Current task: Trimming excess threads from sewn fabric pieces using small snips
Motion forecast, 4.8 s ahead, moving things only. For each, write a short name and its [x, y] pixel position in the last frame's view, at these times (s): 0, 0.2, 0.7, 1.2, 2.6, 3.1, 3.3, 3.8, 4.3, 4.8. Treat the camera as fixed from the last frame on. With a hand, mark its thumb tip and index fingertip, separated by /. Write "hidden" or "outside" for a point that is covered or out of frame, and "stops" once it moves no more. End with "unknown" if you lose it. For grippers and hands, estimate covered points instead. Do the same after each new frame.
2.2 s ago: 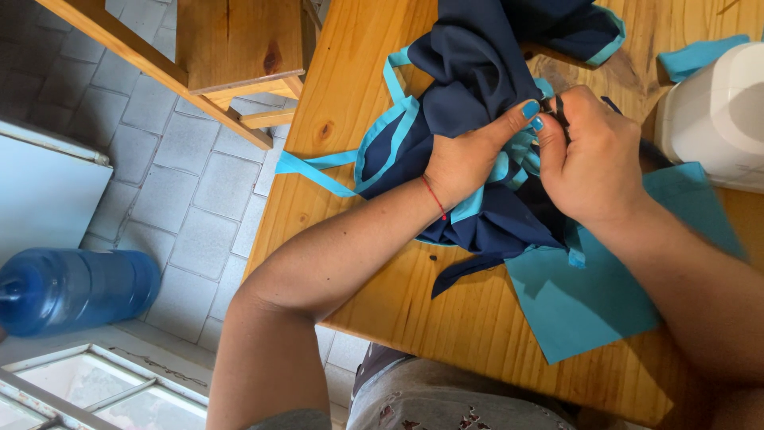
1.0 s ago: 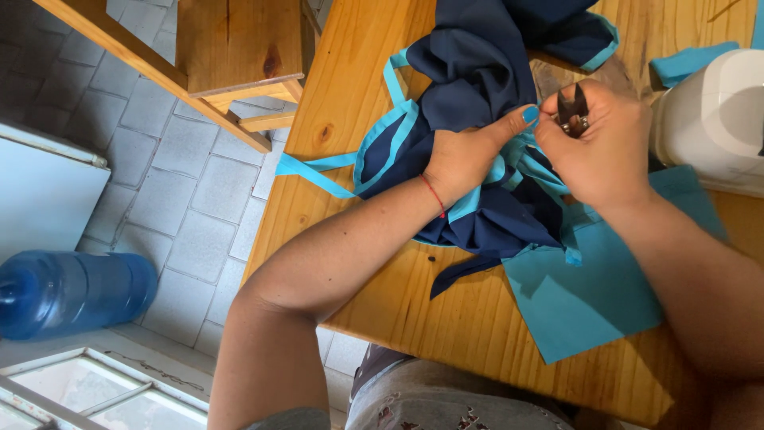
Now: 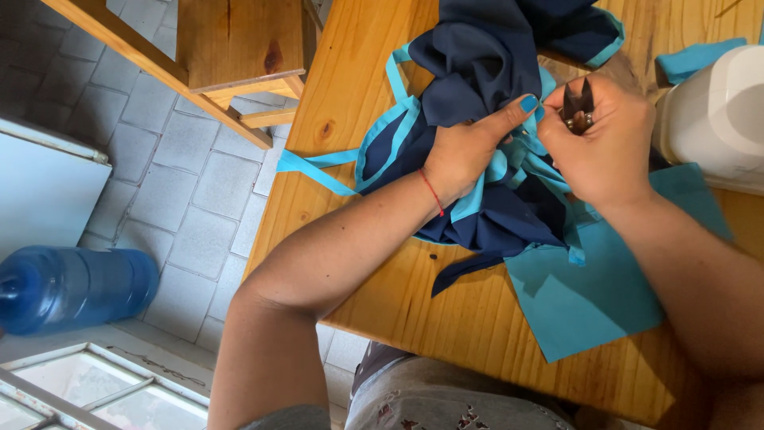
small black thread snips: [578, 111] [585, 107] [555, 119] [547, 121] [556, 115] [608, 92] [595, 104] [588, 101] [570, 120] [564, 124]
left hand: [530, 103]/[531, 97] [531, 104]/[531, 112] [517, 93]/[522, 90] [517, 92]/[520, 103] [529, 108]/[528, 100] [528, 105]/[531, 110] [530, 106]/[525, 120] [521, 100]/[514, 122] [516, 123]/[534, 108] [524, 112]/[534, 109]
right hand: [554, 111]/[552, 115] [555, 106]/[556, 111] [544, 117]/[541, 125] [532, 124]/[550, 146] [544, 116]/[553, 136] [576, 96]/[581, 82] [560, 103]/[556, 98] [561, 111]/[554, 111] [543, 113]/[549, 118] [539, 116]/[547, 122]

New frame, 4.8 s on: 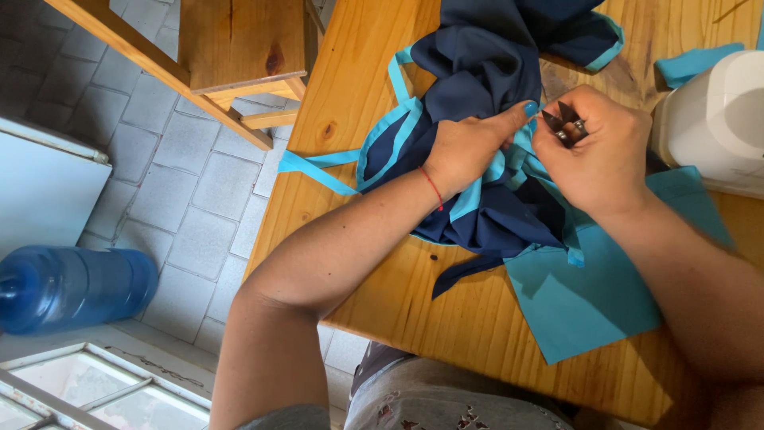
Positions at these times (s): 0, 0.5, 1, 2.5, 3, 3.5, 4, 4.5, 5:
small black thread snips: [566, 125] [577, 112] [575, 109] [548, 119] [549, 117] [550, 118] [551, 120] [556, 110] [591, 109]
left hand: [525, 114]/[535, 111] [529, 104]/[530, 93] [528, 113]/[529, 98] [519, 100]/[524, 99] [522, 106]/[528, 102] [530, 101]/[526, 111] [531, 110]/[531, 103] stops
right hand: [541, 117]/[549, 124] [547, 111]/[548, 115] [548, 109]/[559, 106] [537, 124]/[532, 122] [539, 121]/[538, 120] [542, 124]/[539, 128] [543, 124]/[535, 125] [538, 117]/[539, 122] [549, 111]/[551, 112]

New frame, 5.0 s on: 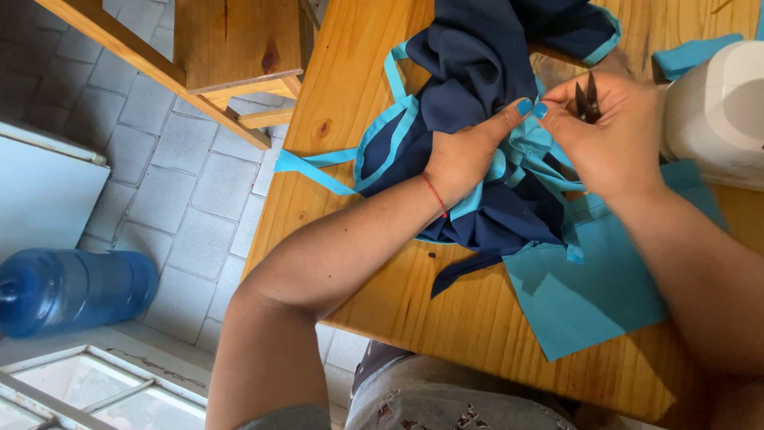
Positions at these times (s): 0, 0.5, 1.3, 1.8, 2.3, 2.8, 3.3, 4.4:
small black thread snips: [587, 103] [585, 100] [585, 105] [580, 92] [542, 112] [541, 108] stops
left hand: [528, 105]/[526, 95] [522, 98]/[514, 84] [525, 96]/[518, 120] [509, 100]/[516, 93] [516, 86]/[518, 98] [519, 88]/[522, 99] [519, 88]/[521, 101] [522, 91]/[523, 124]
right hand: [545, 106]/[546, 107] [555, 110]/[546, 110] [555, 106]/[550, 109] [576, 103]/[567, 79] [530, 119]/[532, 129] [529, 113]/[527, 116] [529, 117]/[527, 123] [533, 112]/[528, 116]

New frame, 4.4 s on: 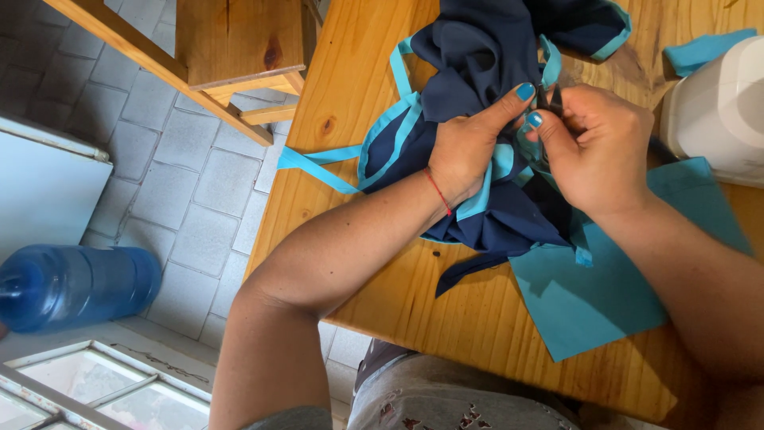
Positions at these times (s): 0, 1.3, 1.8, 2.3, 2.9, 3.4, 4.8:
small black thread snips: [550, 104] [594, 99] [596, 99] [592, 98] [565, 101] [557, 116] [561, 100]
left hand: [530, 88]/[530, 122] [532, 93]/[533, 89] [529, 91]/[518, 119] [536, 97]/[538, 90] [524, 89]/[532, 92] [524, 88]/[530, 91] [534, 103]/[526, 107]
right hand: [541, 110]/[535, 114] [551, 99]/[557, 92] [562, 100]/[562, 106] [552, 96]/[561, 107] [560, 111]/[560, 108] [548, 112]/[550, 123] [542, 101]/[555, 113]

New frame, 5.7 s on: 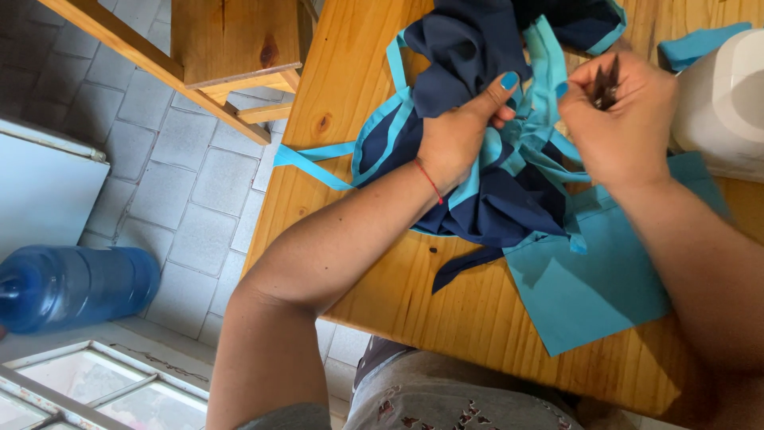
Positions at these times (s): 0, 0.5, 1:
navy garment with turquoise trim and ties: [485, 107] [486, 127] [460, 152]
small black thread snips: [605, 87] [675, 50] [570, 92]
left hand: [510, 77]/[510, 106] [458, 27]/[466, 23] [370, 68]/[426, 71]
right hand: [572, 86]/[572, 96] [646, 48]/[651, 42] [557, 105]/[531, 78]

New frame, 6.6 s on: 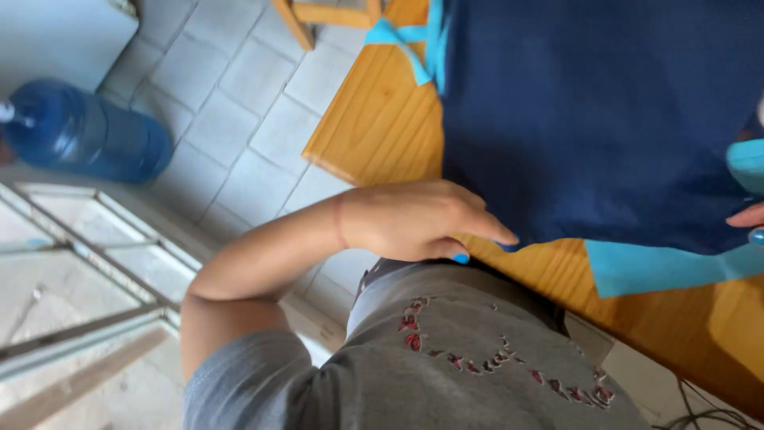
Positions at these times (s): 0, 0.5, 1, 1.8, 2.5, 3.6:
navy garment with turquoise trim and ties: [591, 113] [552, 123] [523, 105] [466, 151] [548, 117] [547, 121]
small black thread snips: hidden [670, 132] [542, 163] [539, 146] [476, 73] [585, 135]
left hand: [468, 255]/[520, 242] [399, 78]/[402, 77] [343, 181]/[327, 160] [263, 345]/[276, 342] [359, 113]/[389, 85] [420, 88]/[415, 82]

